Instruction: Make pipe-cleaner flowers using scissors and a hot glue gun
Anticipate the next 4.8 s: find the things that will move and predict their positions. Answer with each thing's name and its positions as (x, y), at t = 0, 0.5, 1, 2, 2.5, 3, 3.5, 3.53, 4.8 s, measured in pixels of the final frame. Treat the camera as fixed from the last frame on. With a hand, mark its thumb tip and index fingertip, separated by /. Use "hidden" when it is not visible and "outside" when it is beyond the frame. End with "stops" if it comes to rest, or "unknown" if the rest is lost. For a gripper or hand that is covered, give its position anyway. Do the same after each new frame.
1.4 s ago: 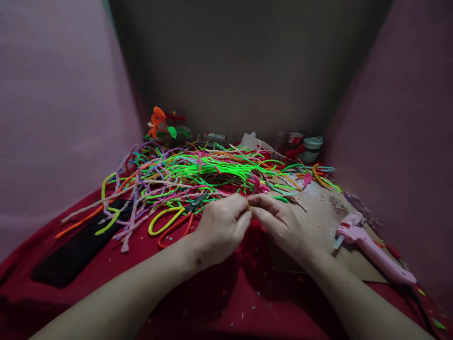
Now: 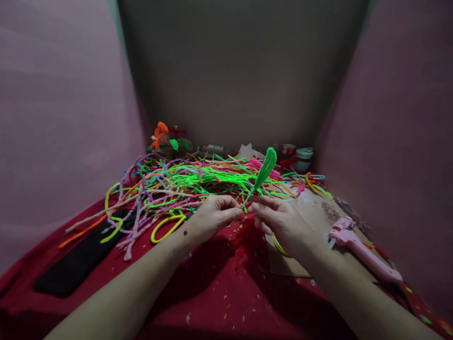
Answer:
pink pipe-cleaner flower with green leaf: (259, 181) (262, 183) (261, 182) (245, 209) (243, 208) (262, 192) (294, 152) (294, 154) (285, 168)
left hand: (246, 211)/(240, 218) (247, 212)/(248, 222) (245, 221)/(246, 228) (250, 219)/(254, 216) (237, 225)/(252, 217) (234, 211)/(237, 200) (242, 220)/(245, 224) (242, 220)/(245, 225) (237, 238)/(237, 234)
right hand: (251, 207)/(248, 205) (251, 204)/(257, 206) (250, 210)/(251, 208) (232, 236)/(232, 237) (230, 238)/(227, 241) (248, 213)/(253, 221) (293, 175)/(289, 182) (295, 176)/(291, 182) (256, 207)/(247, 206)

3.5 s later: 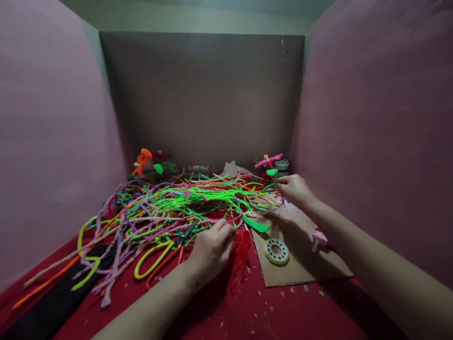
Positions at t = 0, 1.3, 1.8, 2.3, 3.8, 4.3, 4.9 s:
pink pipe-cleaner flower with green leaf: (270, 167) (265, 180) stops
red pipe-cleaner petal: hidden hidden (230, 244) (227, 224) (232, 218) (225, 215) (226, 216)
left hand: (232, 236)/(236, 241) (230, 256)/(229, 253) (229, 249)/(232, 244) (227, 237)/(228, 239) (233, 224)/(232, 233) (232, 223)/(230, 231) (233, 224)/(229, 231)
right hand: (275, 186)/(274, 193) (244, 221)/(236, 222) (247, 234)/(235, 235) (245, 231)/(239, 232) (239, 218)/(234, 223) (244, 235)/(232, 231) (244, 235)/(241, 237)

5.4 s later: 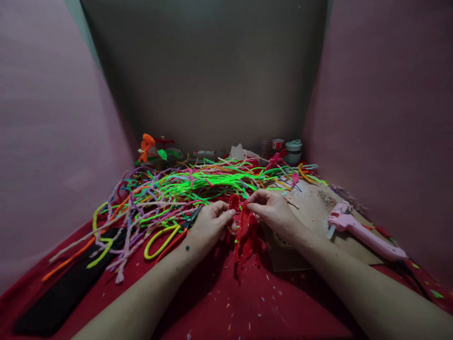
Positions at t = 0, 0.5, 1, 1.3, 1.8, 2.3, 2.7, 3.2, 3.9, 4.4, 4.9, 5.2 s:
red pipe-cleaner petal: (245, 213) (245, 212) (245, 213) (245, 212) (245, 210) (244, 209) (245, 211) (248, 223) stops
left hand: (238, 211)/(234, 217) (243, 216)/(236, 223) (246, 220)/(242, 218) (245, 218)/(240, 220) (244, 218)/(239, 218) (244, 218)/(241, 217) (243, 214)/(238, 222) (238, 211)/(233, 226) (240, 218)/(239, 229) (241, 216)/(240, 225) (243, 214)/(238, 219) (240, 212)/(235, 218)
right hand: (248, 207)/(248, 206) (249, 205)/(250, 206) (246, 206)/(247, 207) (247, 204)/(248, 208) (248, 202)/(249, 206) (246, 208)/(243, 205) (248, 209)/(247, 208) (244, 205)/(240, 202) (241, 209)/(243, 208) (241, 202)/(241, 208) (368, 236)/(360, 217) (365, 239)/(353, 224)

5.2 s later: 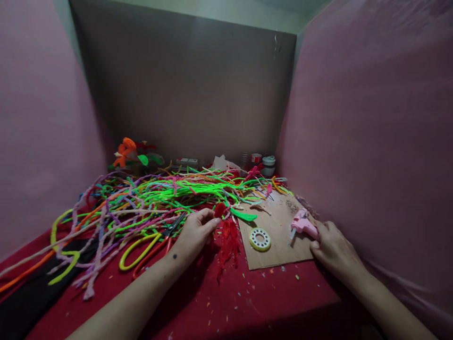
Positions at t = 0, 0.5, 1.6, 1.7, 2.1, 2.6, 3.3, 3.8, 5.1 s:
red pipe-cleaner petal: (220, 211) (222, 200) (216, 202) stops
pink hot glue gun: (307, 227) (311, 201) (252, 207) stops
left hand: (223, 219)/(218, 225) (227, 208)/(223, 213) (218, 209)/(214, 218) stops
right hand: (317, 239)/(310, 228) (307, 222)/(299, 219) (249, 222)/(244, 223) (249, 223)/(246, 226) (249, 221)/(252, 232) (249, 221)/(249, 225) (249, 222)/(252, 230) stops

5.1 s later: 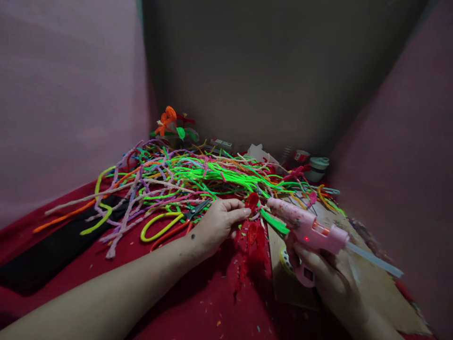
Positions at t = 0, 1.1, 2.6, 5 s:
pink hot glue gun: (312, 231) (308, 236) (305, 239) (307, 242)
right hand: (295, 242)/(294, 252) (292, 249)/(297, 265) (288, 256)/(287, 266) (290, 256)/(282, 257)

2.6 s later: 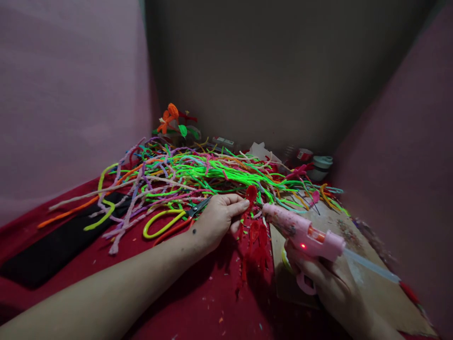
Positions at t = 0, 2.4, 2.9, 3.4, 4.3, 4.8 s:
pink hot glue gun: (309, 237) (312, 240) (307, 241) (317, 242) (372, 267) (373, 268)
right hand: (291, 253)/(290, 264) (293, 254)/(285, 255) (291, 257)/(279, 255) (299, 249)/(283, 220) (373, 274)/(365, 262) (359, 279)/(347, 262)

